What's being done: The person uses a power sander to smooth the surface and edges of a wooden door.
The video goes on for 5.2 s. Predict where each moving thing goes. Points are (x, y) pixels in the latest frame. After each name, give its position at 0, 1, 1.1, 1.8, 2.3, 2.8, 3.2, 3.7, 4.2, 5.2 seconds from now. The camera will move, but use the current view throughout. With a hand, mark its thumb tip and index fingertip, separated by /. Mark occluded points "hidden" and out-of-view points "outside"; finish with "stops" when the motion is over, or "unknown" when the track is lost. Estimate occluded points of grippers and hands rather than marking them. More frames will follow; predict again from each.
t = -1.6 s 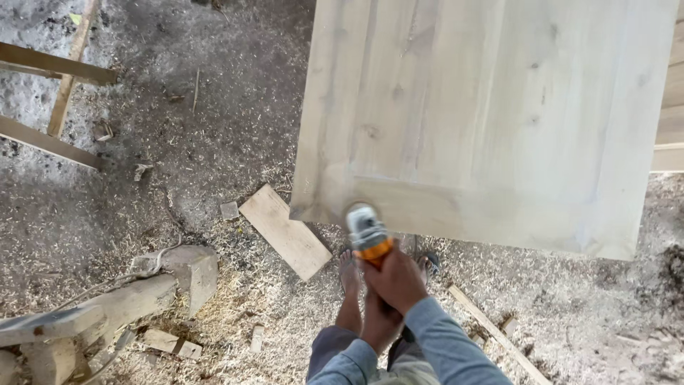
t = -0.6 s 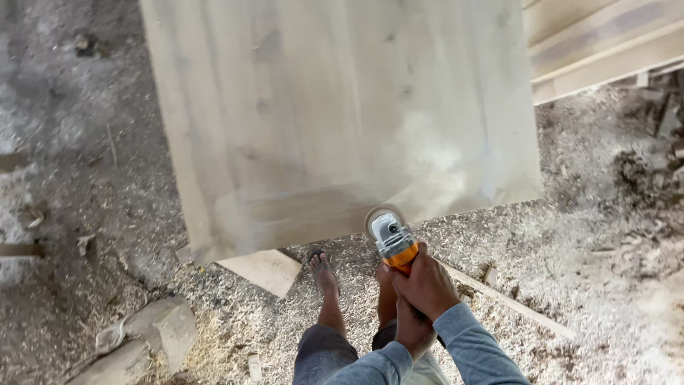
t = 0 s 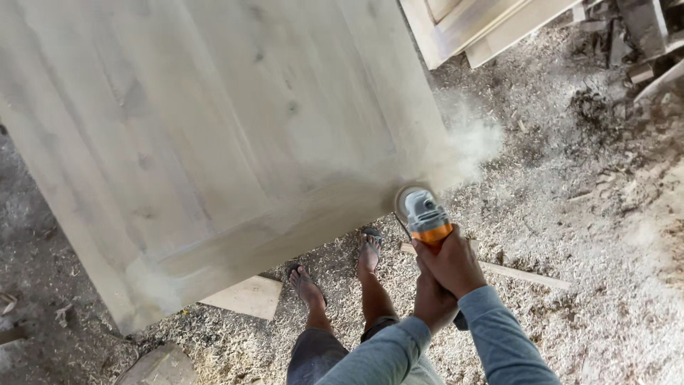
orange and grey power sander: (429, 222) (284, 269) (256, 275) (204, 295) (264, 261) (353, 233) (429, 205) (372, 206) (255, 261) (423, 215)
left hand: (477, 285)/(452, 255) (327, 323)/(294, 294) (303, 329)/(269, 299) (271, 329)/(252, 308) (328, 304)/(299, 279) (414, 282)/(389, 257) (480, 264)/(451, 233) (409, 262)/(377, 236) (317, 300)/(293, 278) (450, 279)/(417, 248)
right hand: (415, 242)/(442, 233) (272, 292)/(299, 270) (247, 300)/(276, 278) (195, 325)/(220, 295) (262, 287)/(287, 261) (348, 257)/(371, 236) (417, 224)/(441, 215) (358, 225)/(378, 213) (248, 289)/(275, 263) (406, 232)/(425, 225)

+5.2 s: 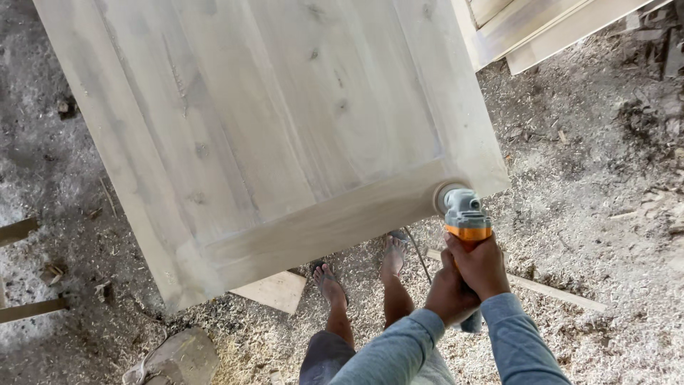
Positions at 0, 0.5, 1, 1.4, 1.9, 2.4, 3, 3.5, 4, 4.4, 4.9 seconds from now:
orange and grey power sander: (467, 222) (390, 252) (291, 276) (296, 255) (423, 196) (473, 173) (430, 178) (433, 199) (490, 149) (460, 113) (442, 43)
left hand: (495, 290)/(459, 255) (420, 315)/(395, 278) (340, 322)/(321, 305) (362, 295)/(338, 280) (486, 250)/(451, 223) (531, 231)/(501, 203) (474, 232)/(435, 206) (484, 220)/(440, 201) (573, 133)/(519, 128) (569, 45)/(514, 54) outside
right hand: (449, 238)/(467, 233) (374, 270)/(400, 260) (276, 303)/(304, 282) (295, 285)/(317, 256) (414, 216)/(439, 202) (461, 193)/(487, 184) (416, 196)/(438, 189) (437, 220)/(456, 199) (511, 166)/(505, 142) (484, 124)/(476, 99) (465, 53)/(455, 20)

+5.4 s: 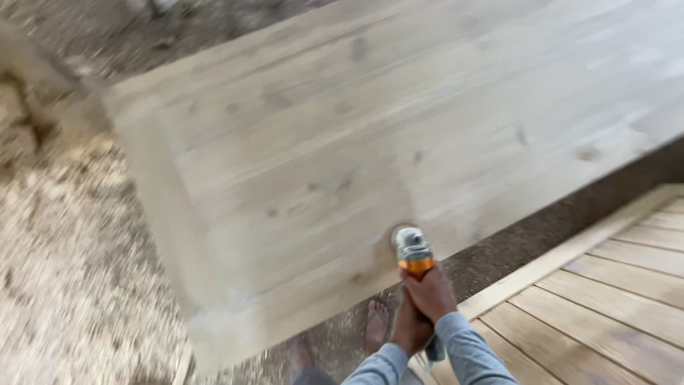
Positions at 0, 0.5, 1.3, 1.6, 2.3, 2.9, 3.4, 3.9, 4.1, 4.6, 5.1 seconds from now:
orange and grey power sander: (415, 257) (330, 290) (218, 363) (282, 331) (395, 280) (285, 336) outside (269, 375) (297, 357) (389, 310) (364, 317)
left hand: (444, 309)/(417, 280) (367, 336)/(336, 321) (279, 377)/(258, 367) (332, 359)/(315, 344) (426, 338)/(394, 315) outside/(293, 371) outside outside/(306, 383) outside/(335, 373) (436, 361)/(406, 338) (398, 379)/(366, 352)
right hand: (403, 271)/(424, 266) (324, 310)/(352, 296) outside/(242, 358) (278, 353)/(301, 330) (380, 299)/(395, 292) (276, 359)/(301, 336) outside/(242, 380) outside/(288, 372) outside/(316, 358) (379, 330)/(402, 317) (353, 336)/(367, 327)

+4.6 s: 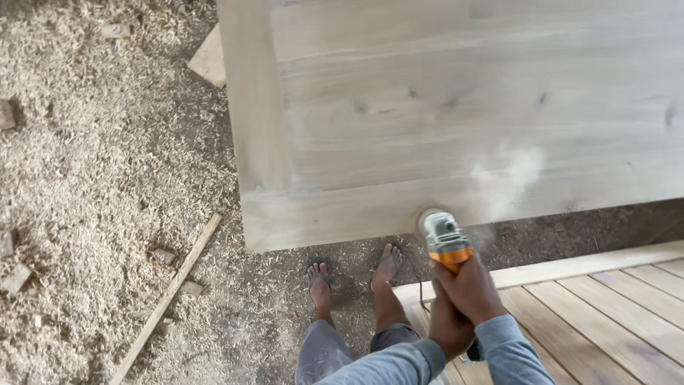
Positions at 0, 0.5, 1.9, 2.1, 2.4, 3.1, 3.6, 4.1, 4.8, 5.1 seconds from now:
orange and grey power sander: (450, 247) (424, 245) (374, 247) (440, 237) (511, 231) (554, 223) (472, 238) (493, 248) outside outside
left hand: (491, 308)/(459, 278) (446, 311)/(416, 277) (429, 304)/(402, 276) (492, 300)/(461, 268) (564, 296)/(529, 263) (582, 285)/(550, 252) (500, 297)/(467, 264) (548, 309)/(524, 282) outside outside
right hand: (433, 262)/(457, 259) (407, 259)/(420, 256) (366, 268)/(390, 253) (429, 255)/(454, 248) (500, 246)/(523, 243) (537, 234)/(544, 235) (463, 253)/(481, 251) (499, 267)/(516, 254) outside outside

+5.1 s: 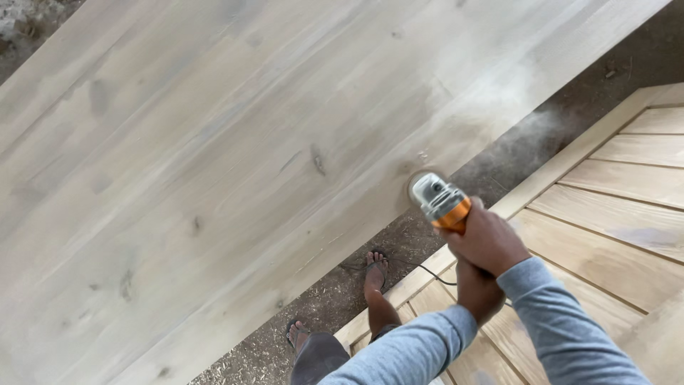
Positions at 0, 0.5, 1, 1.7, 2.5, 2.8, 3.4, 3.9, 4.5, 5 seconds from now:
orange and grey power sander: (447, 206) (465, 187) (382, 245) (227, 350) (334, 270) (391, 230) (355, 223) (253, 299) (258, 315) (414, 189)
left hand: (518, 260)/(499, 239) (501, 261)/(468, 229) (424, 312)/(392, 284) (285, 377)/(277, 359) (391, 313)/(377, 291) (449, 278)/(437, 263) (397, 286)/(363, 257) (297, 344)/(274, 323) (327, 340)/(314, 321) (491, 223)/(471, 210)
right hand: (441, 230)/(463, 218) (448, 207)/(462, 196) (367, 267)/(387, 255) (218, 383)/(241, 357) (330, 293)/(354, 269) (387, 254)/(410, 231) (344, 245)/(362, 232) (247, 322)/(271, 301) (252, 342)/(271, 315) (412, 211)/(432, 190)

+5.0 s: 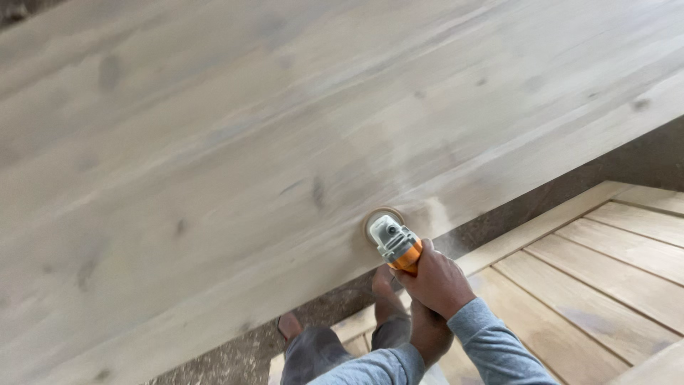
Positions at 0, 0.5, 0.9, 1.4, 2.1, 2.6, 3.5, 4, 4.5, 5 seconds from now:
orange and grey power sander: (401, 248) (529, 182) (508, 174) (426, 211) (513, 198) (550, 177) (375, 273) (476, 232) (577, 191) (543, 202)
left hand: (463, 299)/(448, 280) (591, 240)/(557, 214) (551, 237)/(512, 212) (482, 264)/(443, 239) (595, 244)/(573, 228) (597, 244)/(551, 218) (436, 306)/(417, 290) (541, 278)/(521, 263) (641, 248)/(602, 223) (586, 266)/(544, 238)
right hand: (395, 269)/(417, 253) (518, 203)/(539, 193) (494, 193)/(504, 187) (419, 232)/(435, 222) (507, 220)/(527, 206) (540, 194)/(552, 190) (376, 299)/(395, 276) (472, 253)/(492, 240) (565, 208)/(587, 197) (534, 218)/(541, 210)

